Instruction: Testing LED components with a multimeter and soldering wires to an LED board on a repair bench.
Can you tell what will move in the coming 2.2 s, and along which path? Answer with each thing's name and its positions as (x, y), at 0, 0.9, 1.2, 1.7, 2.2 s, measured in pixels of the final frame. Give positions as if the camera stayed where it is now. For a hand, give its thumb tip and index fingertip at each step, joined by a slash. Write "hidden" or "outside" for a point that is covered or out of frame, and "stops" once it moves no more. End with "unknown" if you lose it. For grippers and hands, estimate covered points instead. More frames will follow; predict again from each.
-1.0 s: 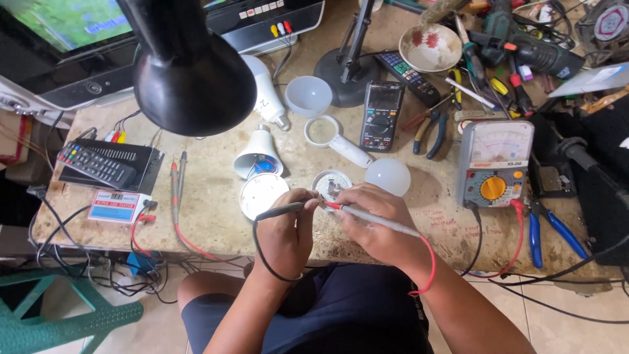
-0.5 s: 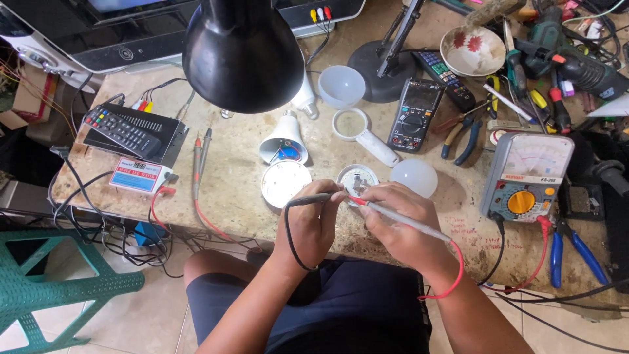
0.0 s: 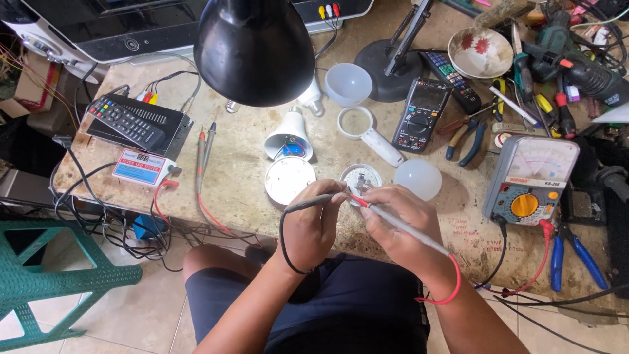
black multimeter probe: (313, 202) (310, 212) (313, 219) (310, 208) (306, 207)
red and grey multimeter probe: (398, 222) (414, 230) (411, 218) (394, 204) (401, 185)
right hand: (365, 210)/(361, 201) (392, 204)/(387, 187) (382, 193)/(384, 178) (362, 188)/(363, 174) (364, 177)/(365, 161)

